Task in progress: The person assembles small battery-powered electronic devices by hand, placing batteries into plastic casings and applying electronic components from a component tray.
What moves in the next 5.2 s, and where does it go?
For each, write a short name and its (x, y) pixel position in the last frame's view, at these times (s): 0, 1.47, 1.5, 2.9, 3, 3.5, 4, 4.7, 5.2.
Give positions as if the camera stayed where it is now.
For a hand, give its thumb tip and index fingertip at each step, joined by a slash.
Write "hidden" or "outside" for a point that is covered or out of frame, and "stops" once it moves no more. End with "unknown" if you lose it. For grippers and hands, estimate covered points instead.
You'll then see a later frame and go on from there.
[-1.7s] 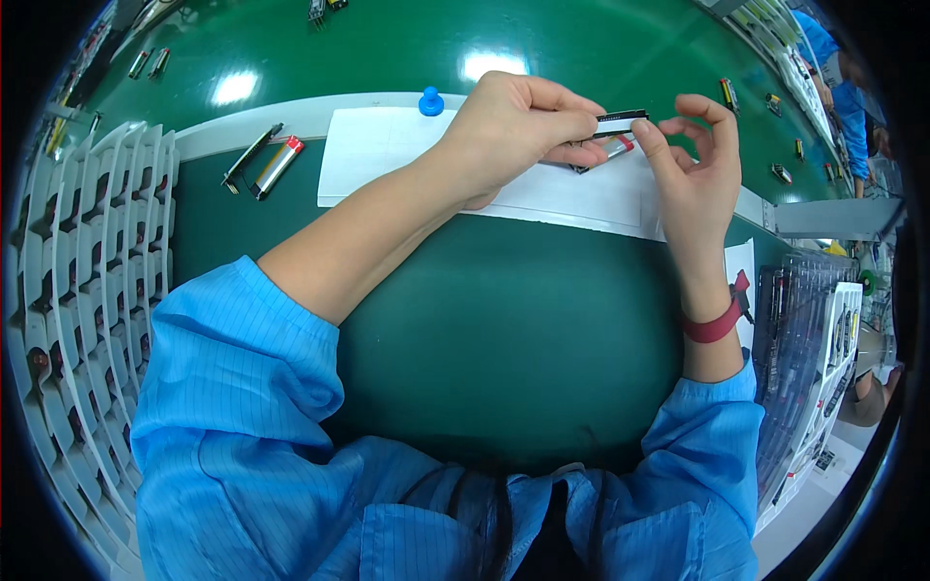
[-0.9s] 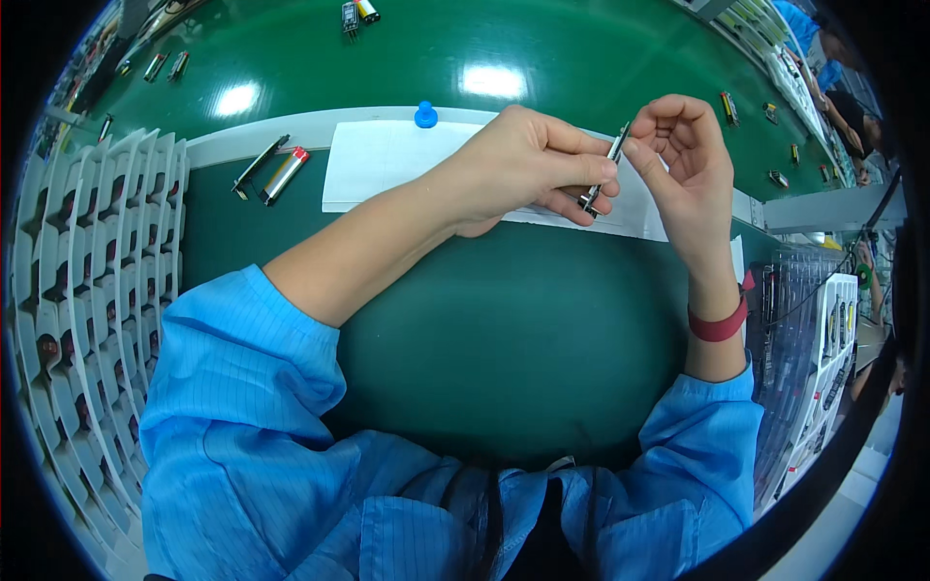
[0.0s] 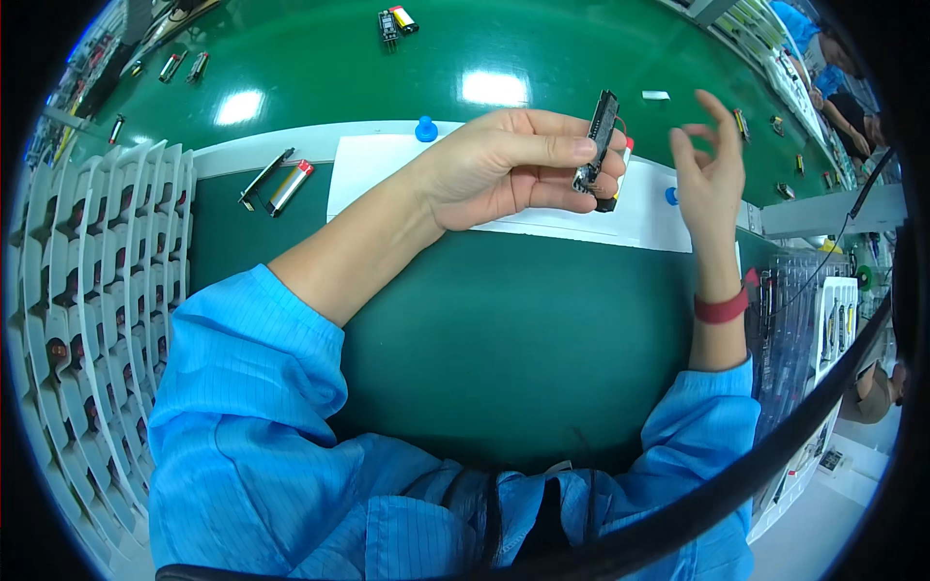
circuit board with wired battery: (602, 148) (604, 174) (602, 174) (611, 187) (612, 184) (614, 173) (672, 117) (734, 172) (734, 172)
circuit board with wired battery: (395, 25) (395, 25) (395, 25) (395, 25) (395, 25) (395, 25) (395, 25) (585, 49) (579, 158)
left hand: (587, 145)/(615, 145) (596, 178)/(602, 160) (596, 178)/(602, 160) (610, 214)/(622, 216) (612, 214)/(621, 216) (609, 206)/(612, 202) (614, 224)/(623, 214) (588, 63)/(557, 54) (565, 150)/(569, 144)
right hand: (683, 129)/(696, 98) (613, 148)/(630, 125) (614, 148)/(631, 126) (614, 146)/(623, 141) (609, 145)/(628, 144) (620, 160)/(601, 112) (681, 101)/(690, 87) (594, 151)/(592, 144) (602, 160)/(600, 135)

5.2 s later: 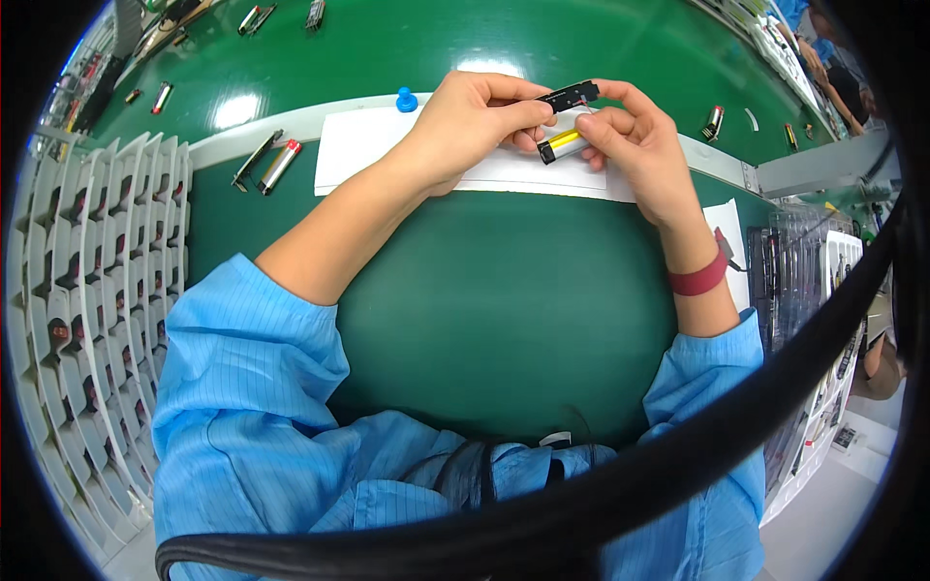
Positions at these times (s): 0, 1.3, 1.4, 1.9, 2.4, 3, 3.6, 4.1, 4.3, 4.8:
circuit board with wired battery: (567, 119) (539, 69) (541, 70) (538, 68) (548, 76) (525, 81) (531, 60) (489, 41) (505, 48) (564, 103)
left hand: (552, 113)/(558, 108) (516, 73)/(526, 65) (519, 73)/(530, 65) (520, 67)/(530, 59) (518, 71)/(528, 61) (498, 83)/(505, 71) (500, 58)/(510, 48) (493, 65)/(499, 55) (497, 65)/(497, 52) (536, 94)/(551, 94)
right hand: (593, 125)/(591, 102) (691, 118)/(702, 126) (667, 118)/(679, 123) (593, 479)/(602, 474) (590, 459)/(593, 456) (641, 458)/(641, 453) (644, 242)/(638, 222) (568, 154)/(547, 130) (577, 155)/(561, 139) (624, 91)/(623, 78)

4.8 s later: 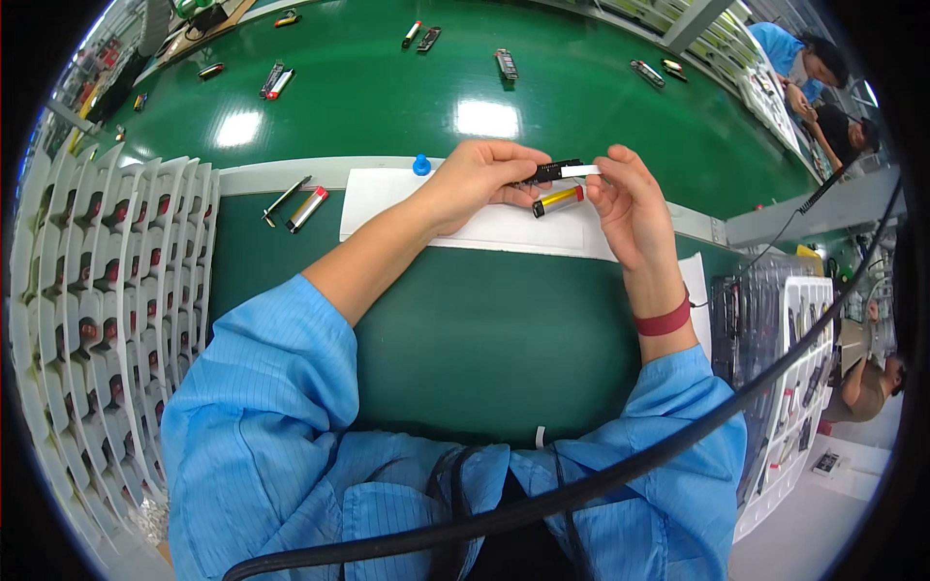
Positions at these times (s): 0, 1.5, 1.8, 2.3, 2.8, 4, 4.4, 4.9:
circuit board with wired battery: (557, 183) (547, 177) (547, 177) (551, 199) (551, 200) (551, 201) (545, 164) (547, 175)
white adhesive tape strip: (580, 170) (554, 171) (554, 170) (561, 192) (564, 181) (567, 180) hidden hidden
left hand: (533, 164)/(547, 162) (535, 169)/(540, 169) (541, 170)/(544, 166) (559, 206)/(551, 211) (563, 198)/(573, 204) (560, 186)/(575, 205) (541, 159)/(567, 171) (535, 170)/(556, 175)
right hand: (610, 165)/(611, 152) (574, 165)/(585, 164) (572, 163)/(589, 157) (575, 186)/(580, 177) (579, 174)/(592, 150) (584, 179)/(596, 170) (612, 142)/(614, 117) (585, 166)/(579, 146)

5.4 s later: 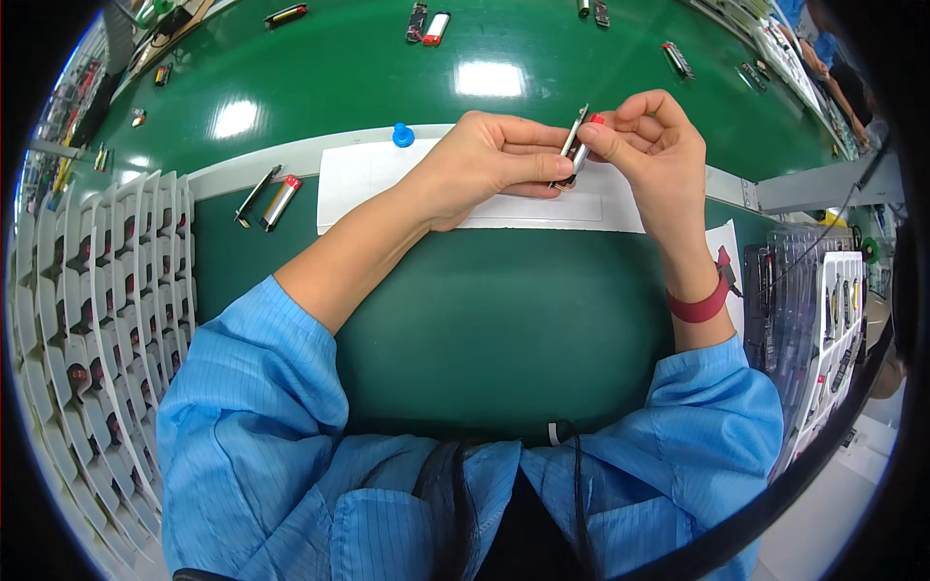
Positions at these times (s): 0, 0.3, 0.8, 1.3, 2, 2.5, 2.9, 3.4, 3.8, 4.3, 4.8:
circuit board with wired battery: (577, 148) (567, 149) (563, 138) (640, 85) (688, 115) stops
circuit board with wired battery: (427, 26) (427, 26) (427, 26) (442, 42) (457, 58) (470, 63) (544, 120) (560, 164) (557, 153) (554, 155) (547, 150)
left hand: (567, 163)/(577, 144) (571, 165)/(580, 147) (578, 182)/(581, 168) (490, 35)/(488, 24) (442, 34)/(458, 23) (456, 46)/(450, 45) (549, 121)/(561, 113) (552, 139)/(568, 139) (540, 130)/(558, 133) (543, 130)/(556, 134) (550, 141)/(556, 135)
right hand: (589, 128)/(616, 116) (590, 129)/(620, 119) (595, 121)/(616, 112) (664, 73)/(670, 65) (588, 178)/(584, 165) (573, 181)/(551, 171) (582, 209)/(581, 196) (617, 123)/(626, 114) (598, 131)/(614, 126) (595, 134)/(614, 126) (601, 120)/(622, 111)

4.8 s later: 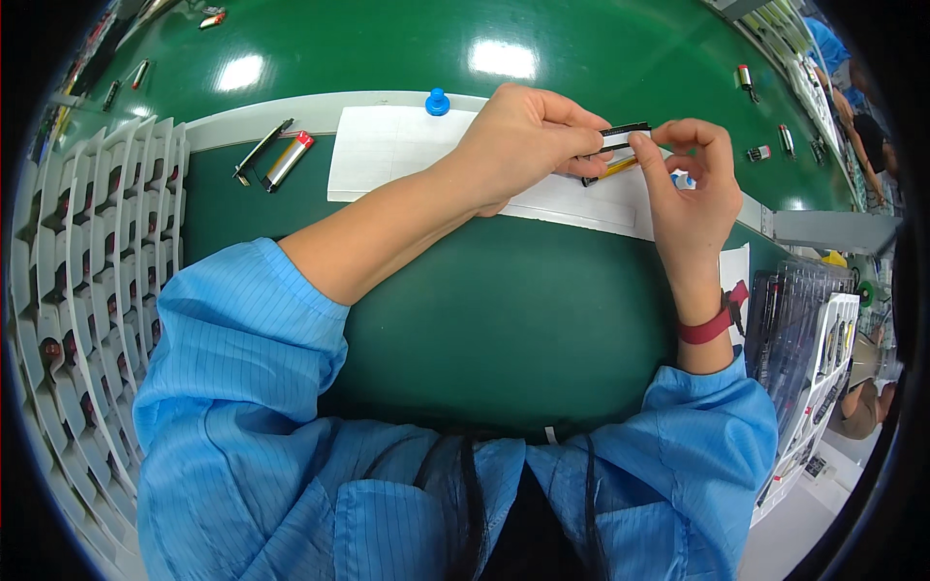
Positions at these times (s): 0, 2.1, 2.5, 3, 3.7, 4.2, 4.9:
circuit board with wired battery: (618, 151) (650, 135) (640, 155) (652, 164) (649, 164) (644, 163) (697, 99)
white adhesive tape strip: (618, 139) (813, 144) stops
left hand: (603, 139)/(606, 134) (617, 127)/(644, 136) (614, 139)/(631, 137) (621, 164)/(629, 146) (621, 175)/(626, 143) (635, 200)/(641, 187) (502, 11)/(512, 3)
right hand: (657, 129)/(679, 124) (687, 130)/(694, 94) (664, 148)/(658, 97) (651, 144)/(662, 111) (646, 138)/(670, 132) (652, 137)/(667, 115) (715, 89)/(726, 87)

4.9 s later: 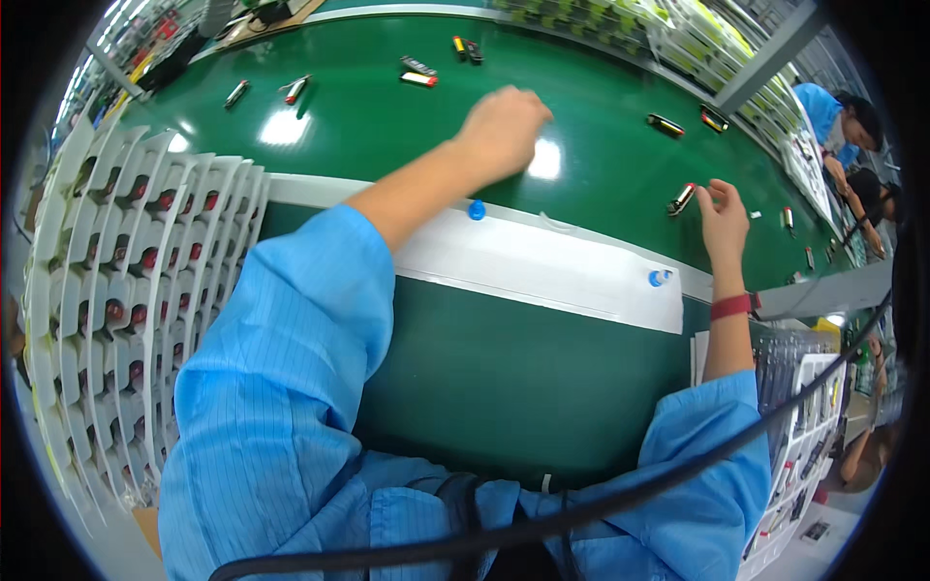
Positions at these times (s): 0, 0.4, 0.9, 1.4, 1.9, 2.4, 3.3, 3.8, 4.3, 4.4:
circuit board with wired battery: (418, 73) (425, 79) (556, 204) (573, 236) (566, 251) (547, 319) (582, 220) (577, 232) (578, 241) (580, 241)
white adhesive tape strip: hidden hidden hidden hidden hidden hidden (601, 235) (585, 220) stops
left hand: (527, 127)/(536, 120) (408, 71)/(433, 60) (562, 165)/(568, 154) (581, 212)/(592, 205) (571, 210)/(585, 213) (567, 289)/(583, 283) (561, 204)/(580, 210) stops
right hand: (699, 186)/(710, 182) (579, 262)/(581, 255) (600, 277)/(597, 265) (588, 296)/(583, 279) (602, 282)/(609, 269) (597, 282)/(596, 265) (633, 217)/(634, 209) (614, 216)/(623, 214) stops

